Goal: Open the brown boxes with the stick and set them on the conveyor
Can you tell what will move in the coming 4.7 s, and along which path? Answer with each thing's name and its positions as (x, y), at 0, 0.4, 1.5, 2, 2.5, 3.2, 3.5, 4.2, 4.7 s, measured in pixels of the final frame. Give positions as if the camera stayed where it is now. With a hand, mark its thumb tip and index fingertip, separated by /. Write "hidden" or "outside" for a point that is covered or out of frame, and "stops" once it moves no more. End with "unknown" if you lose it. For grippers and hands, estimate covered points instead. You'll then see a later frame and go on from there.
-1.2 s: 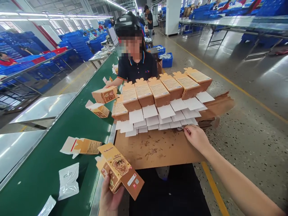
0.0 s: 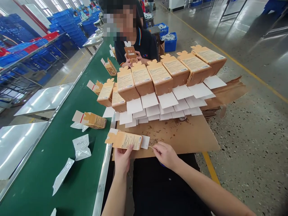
thin wooden stick: (152, 147) (154, 141) (169, 141) (182, 138) (190, 128) (183, 126) (150, 148) (163, 146) (170, 145)
brown printed box: (127, 141) (132, 141) (79, 154) (90, 122) stops
brown printed box: (106, 94) (106, 94) (106, 94) (106, 94) (96, 95) (129, 141) (129, 140) (136, 144) (88, 153)
left hand: (132, 143)/(124, 137) (139, 144)/(127, 138) (98, 150)/(77, 157) (53, 128)/(32, 126) (91, 102)/(87, 106) (137, 144)/(130, 140) (139, 144)/(130, 140) (145, 146)/(133, 143) (103, 148)/(87, 153)
right hand: (154, 147)/(153, 153) (157, 141)/(156, 147) (173, 142)/(172, 147) (186, 140)/(185, 144) (194, 129)/(192, 135) (184, 128)/(182, 132) (151, 147)/(151, 154) (167, 147)/(165, 153) (174, 145)/(174, 151)

